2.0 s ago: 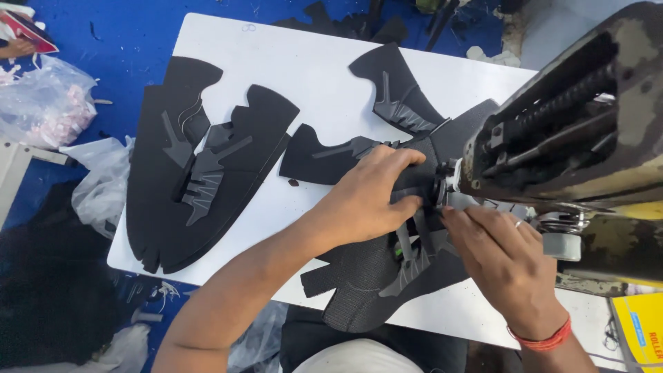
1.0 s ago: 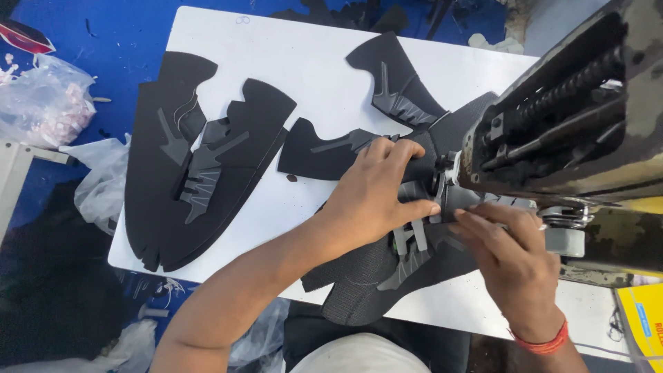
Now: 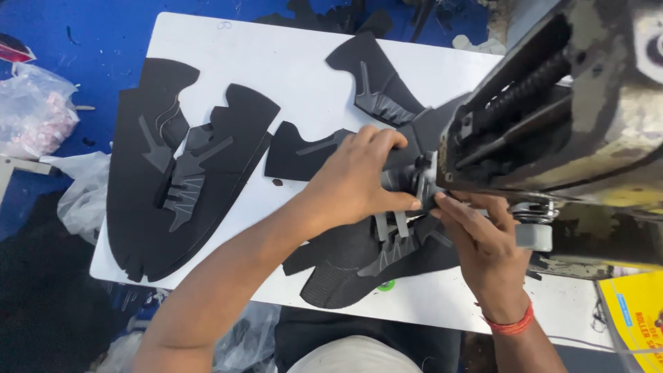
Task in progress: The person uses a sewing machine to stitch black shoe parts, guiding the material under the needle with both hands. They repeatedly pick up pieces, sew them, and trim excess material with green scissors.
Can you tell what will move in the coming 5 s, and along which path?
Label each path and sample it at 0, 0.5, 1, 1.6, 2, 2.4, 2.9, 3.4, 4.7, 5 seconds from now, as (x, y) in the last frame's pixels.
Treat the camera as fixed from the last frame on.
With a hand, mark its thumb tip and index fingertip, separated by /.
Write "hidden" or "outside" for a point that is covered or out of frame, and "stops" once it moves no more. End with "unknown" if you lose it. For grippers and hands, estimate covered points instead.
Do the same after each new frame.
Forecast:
black shoe upper with grey trim: (404, 223) (401, 215) (392, 205) (383, 191) (389, 191) (389, 188) (387, 183) (397, 195) stops
black shoe upper with grey trim: (337, 140) (337, 140) (337, 140) (337, 140) (337, 140) (337, 140) (337, 140) (299, 193) (316, 182) (326, 176)
green scissors: (384, 282) (384, 282) (384, 282) (384, 282) (384, 282) (384, 282) (384, 282) (361, 255) (355, 298) (391, 312)
left hand: (413, 211)/(399, 144) (410, 205)/(401, 134) (404, 190)/(394, 122) (407, 220)/(407, 218) (401, 216)/(401, 204) (404, 212)/(406, 203) (404, 208)/(407, 206) (341, 206)/(323, 180) (326, 215)/(311, 215) (324, 217)/(309, 217)
right hand: (439, 217)/(441, 197) (436, 205)/(440, 190) (380, 288)/(363, 293) (498, 231)/(505, 213) (464, 229)/(431, 195) (463, 223)/(430, 190) (457, 232)/(430, 195) (389, 285)/(389, 266) (362, 294)/(380, 248) (390, 301)/(398, 285)

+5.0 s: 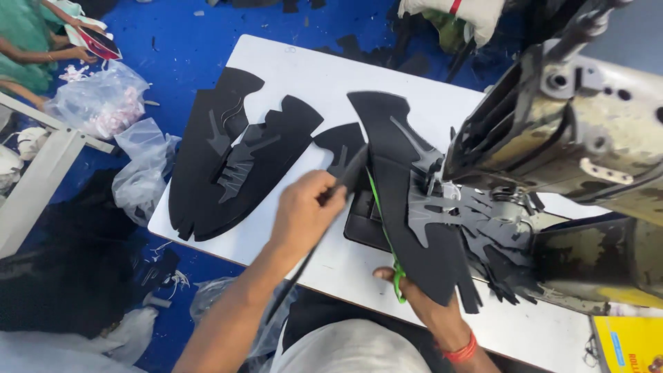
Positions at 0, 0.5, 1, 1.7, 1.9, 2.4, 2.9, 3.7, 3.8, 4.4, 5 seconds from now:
black shoe upper with grey trim: (406, 199) (406, 199) (406, 199) (406, 199) (406, 199) (425, 204) (416, 203) (408, 199) (406, 193) (412, 188) (417, 194)
black shoe upper with grey trim: (347, 166) (352, 32) hidden hidden hidden hidden hidden hidden hidden hidden hidden
green scissors: (385, 233) (408, 265) (410, 210) stops
left hand: (342, 187)/(331, 185) (336, 238)/(324, 215) (342, 255)/(334, 226) (345, 265)/(342, 229) (350, 263)/(346, 229) (402, 156)/(418, 136) (424, 185)/(409, 144) (410, 165)/(408, 127) (418, 158)/(428, 121) (448, 156)/(469, 147) (446, 129)/(452, 107)
right hand: (387, 275)/(395, 261) (427, 296)/(425, 275) (424, 292)/(428, 272) (426, 301)/(434, 275) (428, 300)/(439, 274) (505, 267)/(483, 251) (478, 200)/(451, 173) (463, 200)/(434, 175) (456, 203)/(434, 179) (445, 208)/(435, 180) (463, 205)/(460, 187)

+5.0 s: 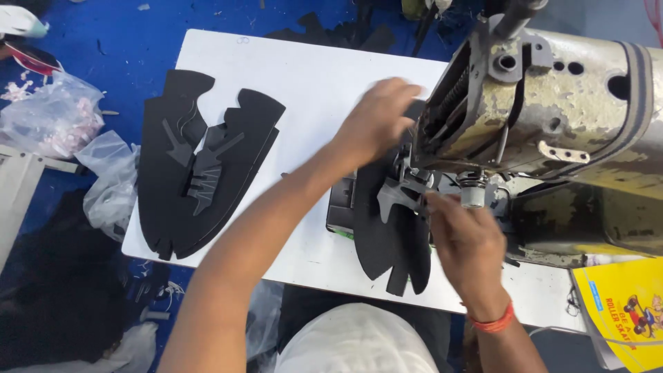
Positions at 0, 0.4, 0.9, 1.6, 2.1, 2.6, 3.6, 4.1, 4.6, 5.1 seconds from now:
left hand: (414, 125)/(419, 100) (385, 166)/(383, 135) (390, 190)/(387, 152) (387, 197)/(386, 152) (384, 189)/(387, 152) (383, 189)/(388, 152) (400, 195)/(385, 156) (398, 201)/(380, 154) (390, 191)/(384, 139) (391, 191)/(395, 137)
right hand: (435, 211)/(430, 193) (426, 211)/(423, 201) (409, 197)/(408, 178) (408, 209)/(402, 192) (411, 209)/(399, 190) (410, 208)/(401, 190) (420, 208)/(409, 193) (420, 200)/(418, 179) (411, 201)/(412, 183) (419, 197)/(418, 181)

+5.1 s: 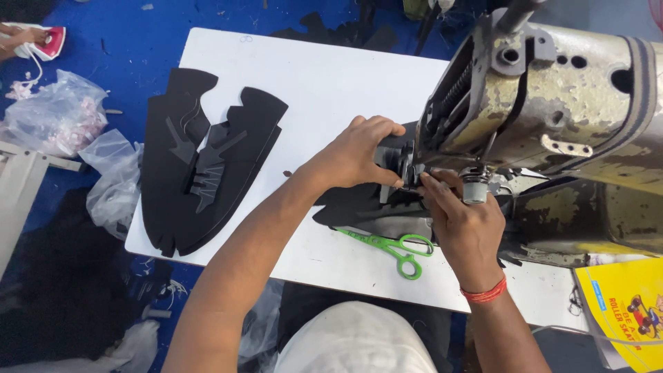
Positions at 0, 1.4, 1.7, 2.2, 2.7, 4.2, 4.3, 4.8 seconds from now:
black shoe upper with grey trim: (399, 184) (391, 181) (386, 180) (386, 179) (387, 170) (386, 196) (386, 191) (397, 160)
left hand: (396, 187)/(400, 133) (398, 199)/(396, 191) (396, 200)/(396, 192) (396, 196)/(398, 183) (397, 194)/(393, 190) (384, 180)/(367, 137) (386, 173)/(372, 126) (445, 136)/(457, 111)
right hand: (425, 192)/(424, 176) (457, 210)/(448, 188) (441, 208)/(415, 181) (447, 208)/(417, 178) (437, 215)/(418, 181) (452, 207)/(413, 181) (449, 208)/(413, 178) (408, 208)/(406, 180)

